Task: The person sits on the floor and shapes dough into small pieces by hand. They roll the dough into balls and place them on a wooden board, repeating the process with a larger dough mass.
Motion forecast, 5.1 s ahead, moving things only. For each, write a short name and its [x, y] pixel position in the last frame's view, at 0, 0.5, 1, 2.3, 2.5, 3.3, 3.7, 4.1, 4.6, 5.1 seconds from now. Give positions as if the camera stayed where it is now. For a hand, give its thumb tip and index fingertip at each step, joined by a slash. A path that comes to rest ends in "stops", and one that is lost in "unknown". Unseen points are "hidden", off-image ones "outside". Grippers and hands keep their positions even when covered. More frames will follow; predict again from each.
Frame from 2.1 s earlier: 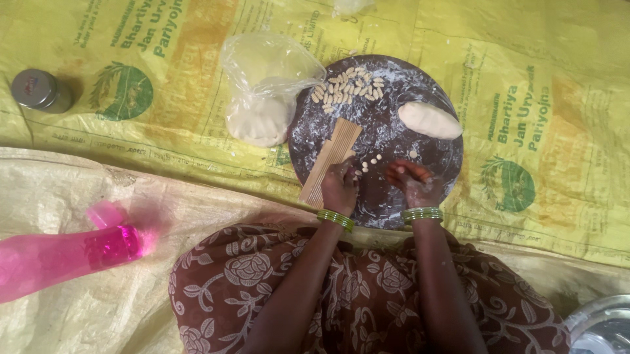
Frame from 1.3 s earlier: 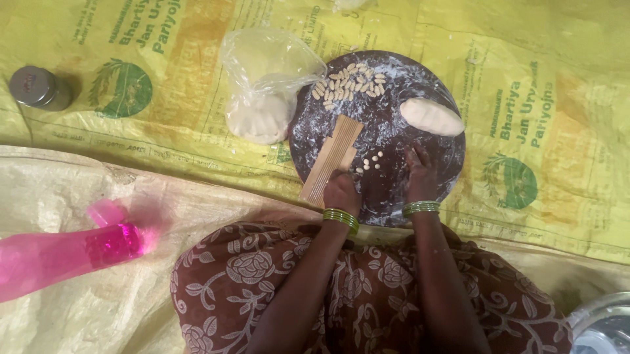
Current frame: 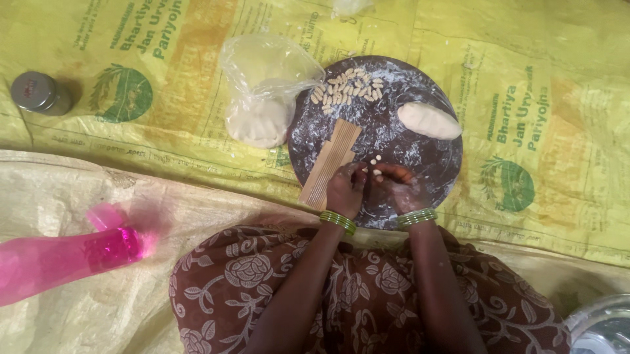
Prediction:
small dough piece: [377, 172] [378, 174] [378, 176] [374, 177] [381, 175] [394, 167] [396, 167] [390, 169] [403, 166] [397, 170]
small dough piece: hidden hidden hidden hidden [365, 170] [364, 167] [363, 168] [360, 171] [350, 168] [352, 171]
left hand: [363, 173]/[363, 164] [377, 178]/[376, 167] [378, 179]/[378, 170] [367, 167]/[367, 168] [358, 164]/[361, 163] [358, 164]/[363, 158] [361, 165]/[364, 165] [365, 168]/[365, 165] [346, 161]/[353, 160] [351, 165]/[351, 159]
right hand: [377, 179]/[377, 169] [385, 176]/[384, 172] [387, 177]/[392, 171] [389, 173]/[386, 175] [388, 177]/[386, 171] [394, 167]/[391, 162] [398, 163]/[389, 163] [402, 163]/[389, 165] [407, 161]/[401, 162] [401, 163]/[398, 160]

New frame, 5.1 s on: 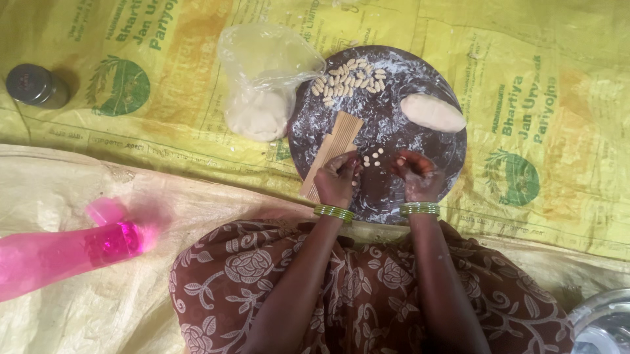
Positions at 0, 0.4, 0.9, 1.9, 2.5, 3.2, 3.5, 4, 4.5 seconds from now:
small dough piece: [400, 162] [408, 158] [436, 155] [393, 160] [386, 165] [394, 165] [389, 165] stops
left hand: [353, 158]/[354, 151] [357, 158]/[358, 156] [355, 161]/[356, 152] [356, 159]/[356, 158] [357, 169]/[355, 165] [359, 160]/[360, 165] [362, 167]/[360, 164] [362, 169]/[360, 162] [357, 164]/[358, 161]
right hand: [404, 156]/[401, 153] [417, 153]/[406, 153] [433, 152]/[438, 147] [394, 161]/[396, 158] [387, 166]/[388, 162] [395, 160]/[390, 155] [391, 165]/[390, 158] [397, 170]/[394, 159] [393, 159]/[388, 157]

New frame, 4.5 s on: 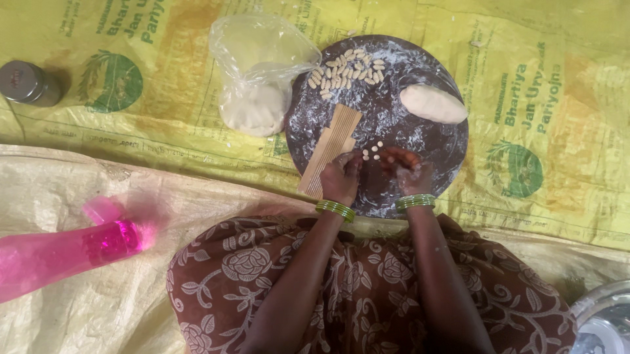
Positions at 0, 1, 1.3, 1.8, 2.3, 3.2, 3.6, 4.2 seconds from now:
left hand: [357, 157]/[359, 153] [341, 158]/[344, 152] [339, 157]/[346, 150] [339, 156]/[345, 147] [340, 158]/[347, 148] [339, 156]/[346, 148] [339, 156]/[345, 148] [344, 158]/[346, 147]
right hand: [395, 151]/[390, 149] [389, 170]/[380, 159] [363, 185]/[351, 182] [405, 155]/[401, 147] [404, 163]/[404, 147] [376, 162]/[371, 148] [401, 151]/[390, 149] [422, 134]/[413, 122]

